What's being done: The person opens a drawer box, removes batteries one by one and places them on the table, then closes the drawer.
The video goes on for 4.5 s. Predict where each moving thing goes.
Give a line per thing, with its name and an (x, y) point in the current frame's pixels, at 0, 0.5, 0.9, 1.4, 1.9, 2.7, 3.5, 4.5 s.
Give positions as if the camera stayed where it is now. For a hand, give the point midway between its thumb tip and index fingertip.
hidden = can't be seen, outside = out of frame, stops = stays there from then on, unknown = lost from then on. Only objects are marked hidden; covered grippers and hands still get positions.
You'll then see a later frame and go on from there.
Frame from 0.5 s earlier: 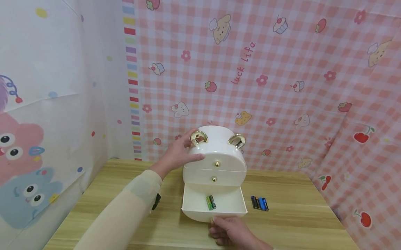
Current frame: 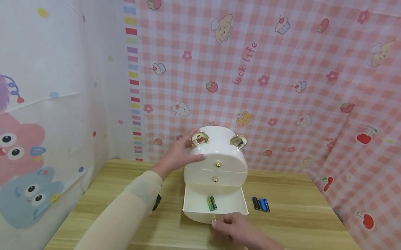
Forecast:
black battery: (214, 203) (214, 203) (213, 204) (211, 205) (212, 202) (232, 194) (267, 186) (273, 203)
right hand: (212, 221) (214, 201) (214, 202) (211, 203) (209, 200) (229, 188) (261, 181) (265, 196)

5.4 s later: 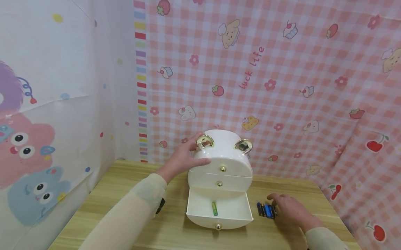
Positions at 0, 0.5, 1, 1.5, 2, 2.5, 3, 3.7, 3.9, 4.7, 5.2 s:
right hand: (269, 204) (269, 206) (269, 203) (241, 203) (225, 202) (218, 204) (216, 204) (215, 208) (215, 208) (213, 208) (210, 204)

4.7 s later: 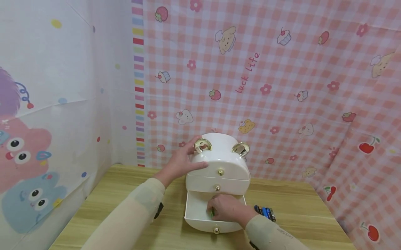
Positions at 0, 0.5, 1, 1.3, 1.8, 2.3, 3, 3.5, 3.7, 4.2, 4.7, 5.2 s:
green battery: (214, 211) (213, 207) (217, 208) (225, 209) (253, 205) (275, 205) (283, 208) (279, 211) (279, 211) stops
right hand: (211, 211) (208, 207) (214, 208) (221, 207) (246, 201) (265, 202) (274, 203) (270, 205) (270, 207) stops

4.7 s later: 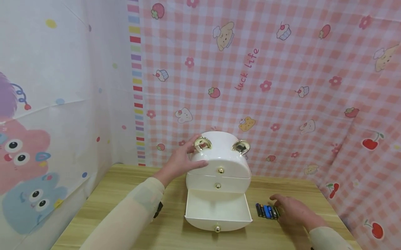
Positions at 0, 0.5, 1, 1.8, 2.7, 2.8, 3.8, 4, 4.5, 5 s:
right hand: (270, 206) (270, 207) (270, 207) (269, 208) (268, 205) (267, 204) (263, 202) (264, 204) (256, 215) (237, 230)

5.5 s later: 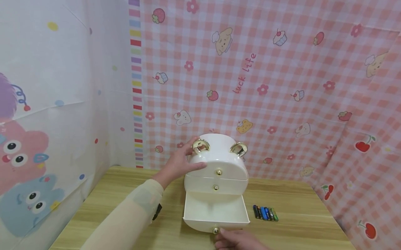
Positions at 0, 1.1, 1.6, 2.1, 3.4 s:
white drawer with gold knob: (216, 215) (215, 211) (215, 208) (215, 204) (215, 199)
right hand: (215, 230) (211, 223) (211, 217) (210, 208) (210, 199)

